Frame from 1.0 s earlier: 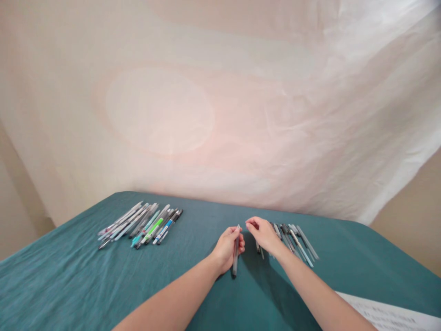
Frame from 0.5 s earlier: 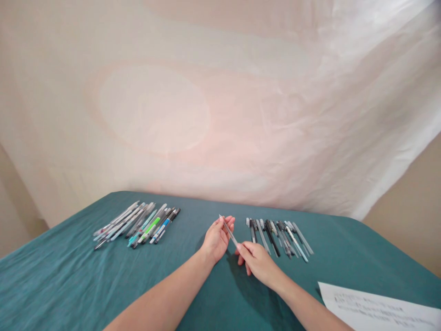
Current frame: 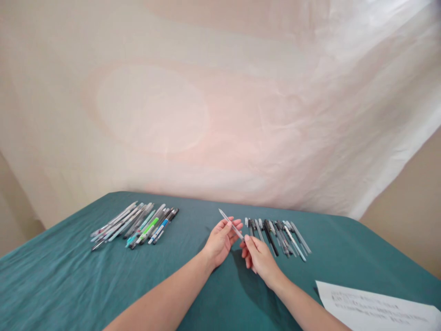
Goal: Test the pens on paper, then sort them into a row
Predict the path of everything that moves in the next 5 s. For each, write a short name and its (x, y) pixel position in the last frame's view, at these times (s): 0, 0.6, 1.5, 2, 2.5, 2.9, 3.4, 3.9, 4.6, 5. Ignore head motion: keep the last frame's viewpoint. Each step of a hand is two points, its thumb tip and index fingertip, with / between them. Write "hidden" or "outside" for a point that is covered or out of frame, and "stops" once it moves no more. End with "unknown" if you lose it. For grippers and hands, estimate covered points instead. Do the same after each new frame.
right hand: (247, 237)/(241, 247) (248, 236)/(245, 248) (246, 239)/(244, 244) (249, 237)/(243, 245) (250, 236)/(243, 246) (248, 237)/(243, 245) (246, 238)/(244, 243) stops

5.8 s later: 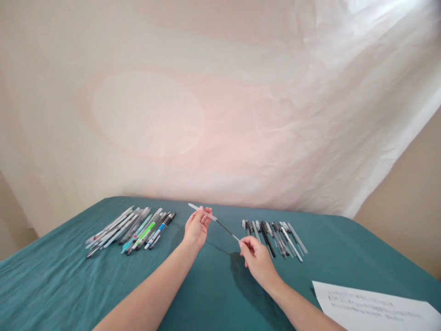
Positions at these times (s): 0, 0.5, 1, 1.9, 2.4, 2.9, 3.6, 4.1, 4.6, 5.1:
translucent grey pen: (203, 212) (217, 220) (225, 224) (224, 235) (225, 236) (234, 232) (239, 234) stops
thin ink refill with grey end: (228, 231) (232, 222) (229, 229) (228, 242) (229, 243) (234, 244) hidden hidden hidden hidden
left hand: (203, 209)/(202, 210) (217, 215)/(216, 218) (226, 221)/(225, 223) (230, 230)/(229, 234) (230, 231)/(229, 235) (237, 230)/(237, 234) (243, 231)/(239, 228) (236, 232)/(235, 230) (175, 219)/(177, 219) (175, 219)/(174, 220)
right hand: (242, 243)/(240, 248) (247, 238)/(244, 242) (242, 243)/(238, 248) (244, 230)/(242, 228) (244, 242)/(240, 239) (237, 267)/(230, 269) (238, 267)/(231, 268) (237, 269)/(230, 270) stops

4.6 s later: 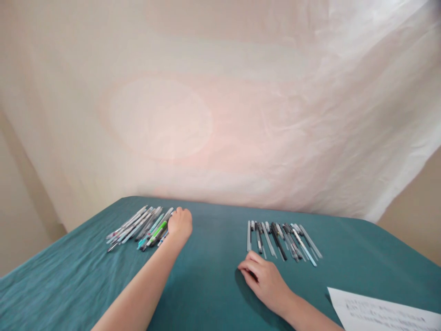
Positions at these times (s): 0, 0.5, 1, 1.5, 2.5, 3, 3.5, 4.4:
black-grip pen: (164, 239) (179, 232) (217, 231) (240, 247) (223, 246) stops
left hand: (186, 218)/(188, 218) (186, 218)/(185, 219) (220, 222)/(218, 223) (244, 230)/(247, 234) (239, 225)/(245, 230) (236, 232)/(240, 229) (236, 231)/(240, 228) (233, 228)/(237, 226)
right hand: (246, 270)/(239, 272) (247, 270)/(239, 271) (247, 270)/(240, 270) (247, 261)/(245, 267) (239, 216)/(239, 223) (246, 215)/(245, 215) (244, 220)/(243, 218) (244, 234)/(242, 232)

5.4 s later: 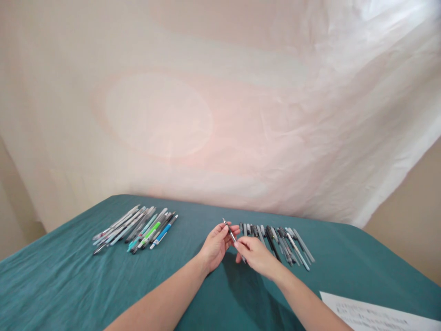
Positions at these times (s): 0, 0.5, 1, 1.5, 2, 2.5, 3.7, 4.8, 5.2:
black-grip pen: (234, 241) (235, 244) (238, 244) (237, 245) (237, 246) (238, 250) (245, 257) (237, 228) (237, 228)
thin dark ink refill: hidden hidden hidden hidden hidden hidden (200, 218) (232, 248) (242, 244)
left hand: (229, 227)/(230, 225) (224, 224)/(228, 222) (224, 224)/(227, 222) (225, 224)/(228, 222) (225, 225)/(228, 223) (220, 221)/(223, 220) (194, 205)/(193, 208) (227, 222)/(229, 228) (231, 225)/(233, 228)
right hand: (237, 242)/(236, 255) (235, 249)/(236, 261) (238, 240)/(236, 253) (237, 241)/(235, 252) (236, 244)/(236, 257) (235, 253)/(239, 255) (243, 259)/(244, 258) (230, 242)/(232, 249) (242, 236)/(244, 241)

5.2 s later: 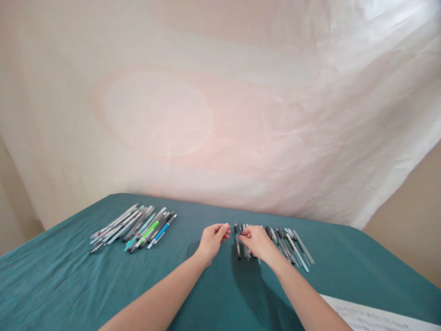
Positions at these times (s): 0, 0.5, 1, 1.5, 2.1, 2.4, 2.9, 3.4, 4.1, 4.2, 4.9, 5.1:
blue and white pen: (162, 232) (162, 232) (162, 232) (162, 232) (162, 232) (162, 232) (179, 234) (231, 240) (231, 245) stops
left hand: (229, 225)/(231, 228) (232, 229)/(234, 234) (232, 228)/(237, 240) (226, 224)/(234, 239) (212, 227)/(211, 227) (174, 218)/(178, 217) (190, 220)/(190, 221) (223, 224)/(227, 221) stops
right hand: (241, 236)/(242, 241) (241, 233)/(239, 234) (237, 230)/(234, 230) (245, 230)/(242, 232) (233, 239)/(228, 242) (232, 241)/(227, 243) (230, 242)/(226, 244) (231, 234)/(228, 245) (230, 242)/(226, 252) (228, 245)/(229, 254) (228, 240)/(229, 247) (229, 239)/(226, 249)

